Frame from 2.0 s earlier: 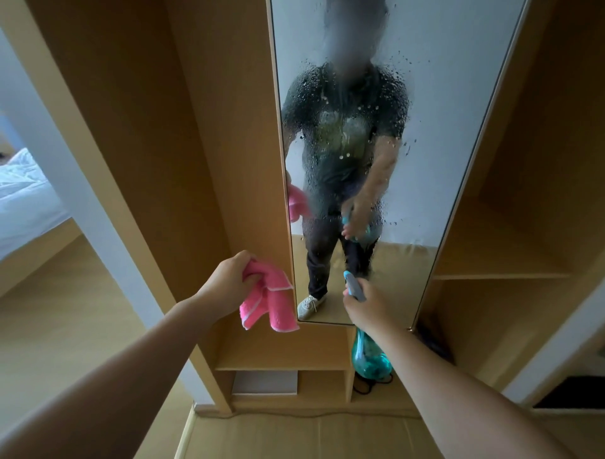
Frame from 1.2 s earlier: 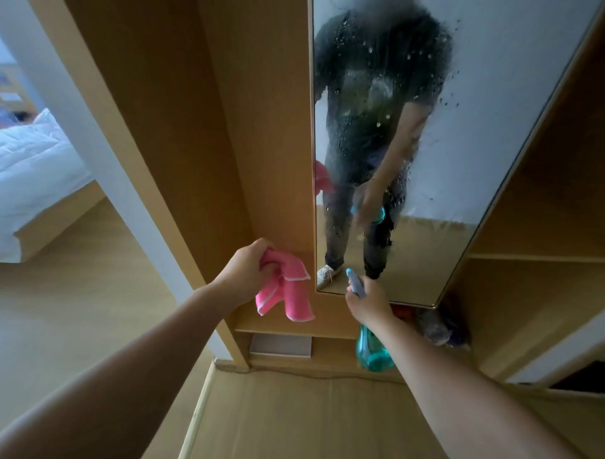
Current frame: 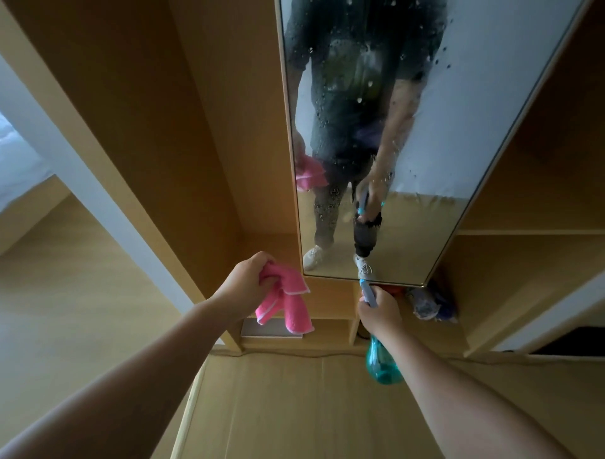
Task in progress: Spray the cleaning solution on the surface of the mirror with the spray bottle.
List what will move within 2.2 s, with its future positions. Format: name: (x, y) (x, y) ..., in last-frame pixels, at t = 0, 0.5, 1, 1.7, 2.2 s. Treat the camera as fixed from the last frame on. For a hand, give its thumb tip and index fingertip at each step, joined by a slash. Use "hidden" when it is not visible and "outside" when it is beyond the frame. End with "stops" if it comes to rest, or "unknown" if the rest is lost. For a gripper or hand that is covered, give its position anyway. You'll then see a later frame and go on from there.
pink cleaning cloth: (285, 297) (311, 293) (333, 288) (391, 290) (509, 291)
teal spray bottle: (380, 343) (403, 347) (429, 350) (483, 303) (584, 232)
left hand: (273, 273)/(280, 270) (300, 270)/(307, 267) (322, 266)/(329, 264) (397, 253)/(411, 258) (581, 284)/(552, 228)
right hand: (364, 302)/(360, 298) (387, 305)/(382, 304) (414, 308)/(412, 303) (476, 261)/(471, 249) (577, 180)/(564, 165)

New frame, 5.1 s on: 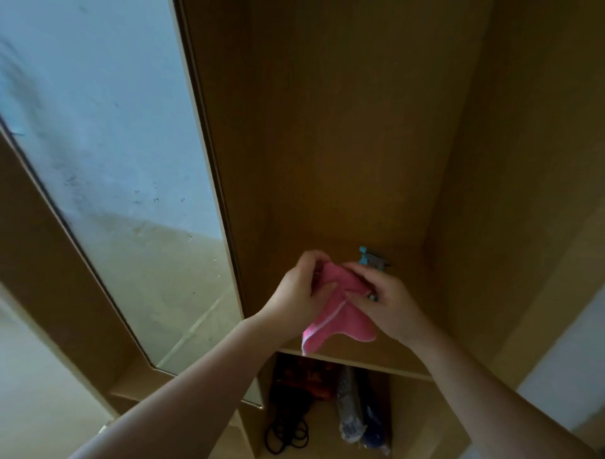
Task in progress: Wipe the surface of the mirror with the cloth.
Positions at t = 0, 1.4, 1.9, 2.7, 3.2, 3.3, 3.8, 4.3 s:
pink cleaning cloth: (338, 308) outside outside outside outside outside outside outside
left hand: (333, 280)/(331, 260) outside outside outside outside outside outside outside
right hand: (342, 292)/(337, 264) (27, 288)/(40, 266) (30, 307)/(49, 339) (7, 243)/(31, 186) outside outside outside outside

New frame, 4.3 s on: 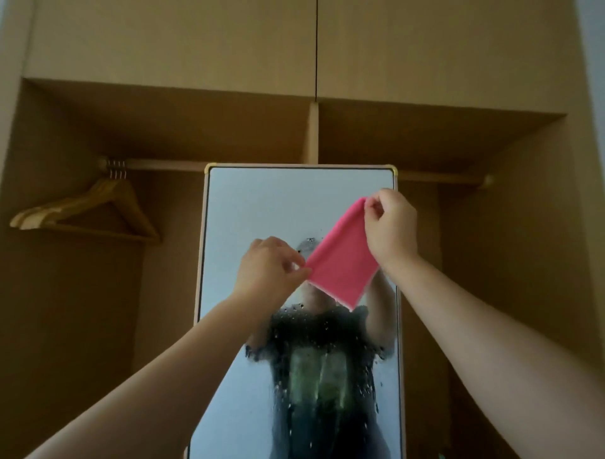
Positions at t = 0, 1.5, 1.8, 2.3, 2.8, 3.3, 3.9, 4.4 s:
pink cleaning cloth: (344, 257) (365, 219) (364, 227) (362, 278) (362, 281) (345, 222) (341, 218) (326, 276)
left hand: (309, 267)/(309, 263) (199, 245)/(205, 234) stops
right hand: (372, 200)/(367, 210) (343, 202)/(357, 176) (342, 216)/(352, 189) (338, 275)/(342, 244) (337, 272)/(345, 246) (321, 215)/(325, 187) (317, 211)/(322, 185) (303, 272)/(307, 242)

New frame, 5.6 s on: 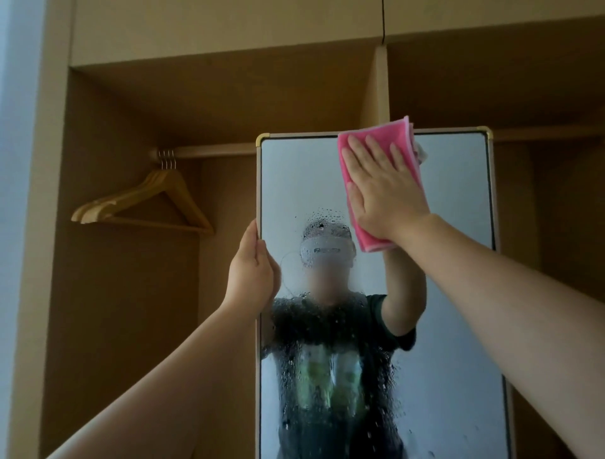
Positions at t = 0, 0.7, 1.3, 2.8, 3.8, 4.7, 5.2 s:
pink cleaning cloth: (380, 184) (372, 222) (359, 322) (308, 180) (301, 296) (300, 298) (298, 319)
left hand: (257, 240)/(259, 218) (256, 241)/(263, 218) (256, 241)/(268, 219) (254, 289)/(258, 313) (255, 331)/(263, 353) (253, 420)/(269, 414) (248, 438)/(269, 419)
right hand: (350, 184)/(348, 148) (341, 225)/(339, 189) (325, 331)/(317, 286) (274, 185)/(271, 149) (265, 301)/(263, 261) (266, 303)/(267, 265) (261, 320)/(267, 279)

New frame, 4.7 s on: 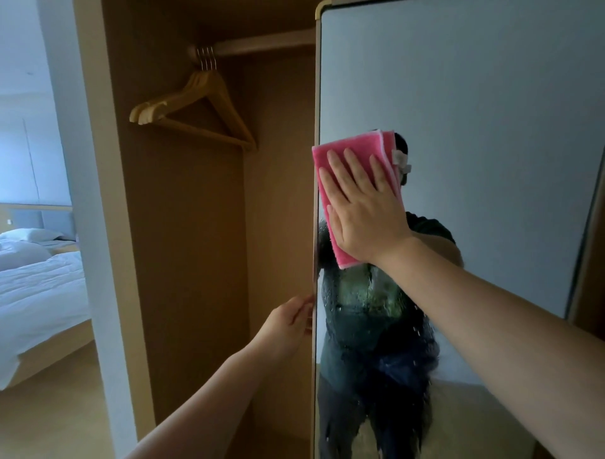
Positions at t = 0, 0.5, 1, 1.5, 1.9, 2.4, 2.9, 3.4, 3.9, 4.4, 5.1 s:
pink cleaning cloth: (360, 197) (356, 218) (352, 283) (351, 308) (363, 276) (384, 242) (402, 320) (413, 321) (473, 248) (484, 277) (504, 350)
left hand: (310, 304)/(324, 300) (306, 317)/(324, 304) (298, 337)/(316, 301) (302, 329)/(322, 301) (310, 303)/(321, 311) (313, 293)/(317, 312) (311, 288)/(321, 302) (310, 289)/(321, 299) (310, 289)/(323, 305) (309, 291)/(324, 311) (309, 292)/(324, 311)
right hand: (326, 200)/(325, 163) (320, 218)/(326, 178) (317, 282)/(324, 245) (315, 311)/(321, 271) (334, 276)/(332, 237) (353, 243)/(355, 204) (372, 324)/(374, 286) (391, 324)/(382, 288) (439, 246)/(442, 205) (446, 274)/(455, 233) (466, 345)/(471, 304)

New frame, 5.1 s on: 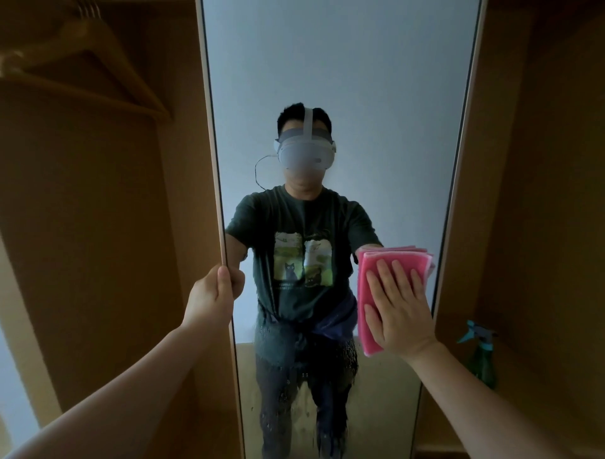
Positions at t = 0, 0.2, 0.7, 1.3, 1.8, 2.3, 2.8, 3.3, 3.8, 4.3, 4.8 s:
pink cleaning cloth: (394, 299) (397, 284) (419, 200) (411, 278) (409, 300) (409, 300) (409, 301) (407, 297) (407, 306) (402, 363) (393, 397)
left hand: (221, 267)/(239, 285) (221, 267)/(239, 285) (222, 266)/(238, 285) (222, 268)/(237, 286) (221, 282)/(239, 290) (223, 303)/(244, 312) (223, 316)/(246, 330) (227, 353)/(241, 364) (228, 368)/(248, 383) (228, 374)/(246, 390) (229, 380)/(245, 396)
right hand: (367, 299)/(369, 263) (369, 283)/(373, 247) (386, 196)/(402, 155) (384, 277)/(398, 240) (381, 301)/(395, 264) (381, 298)/(395, 264) (379, 293)/(393, 260) (379, 296)/(392, 260) (379, 304)/(391, 270) (376, 362)/(386, 326) (369, 393)/(375, 360)

